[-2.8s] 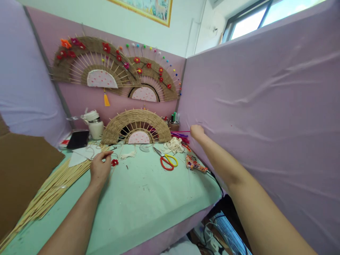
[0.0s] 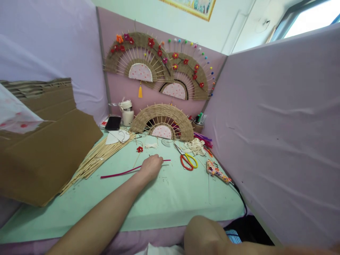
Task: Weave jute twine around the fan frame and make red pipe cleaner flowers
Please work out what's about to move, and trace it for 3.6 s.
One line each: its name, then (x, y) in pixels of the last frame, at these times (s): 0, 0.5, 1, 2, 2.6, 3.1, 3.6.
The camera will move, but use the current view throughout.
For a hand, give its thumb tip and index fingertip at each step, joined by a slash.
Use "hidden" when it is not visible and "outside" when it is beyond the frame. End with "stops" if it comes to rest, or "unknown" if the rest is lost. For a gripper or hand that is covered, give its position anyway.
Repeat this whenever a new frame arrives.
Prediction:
red pipe cleaner: (135, 169) (132, 164) (129, 164) (135, 167) (152, 161) (151, 168) (149, 173)
thin brown wire stem: (142, 169) (163, 137) hidden hidden hidden hidden hidden
left hand: (162, 160)/(160, 164) (158, 152)/(157, 154) (156, 151)/(156, 153) (157, 146)/(157, 148) (161, 149)/(158, 150) (160, 152)/(158, 151) (160, 155)/(160, 154)

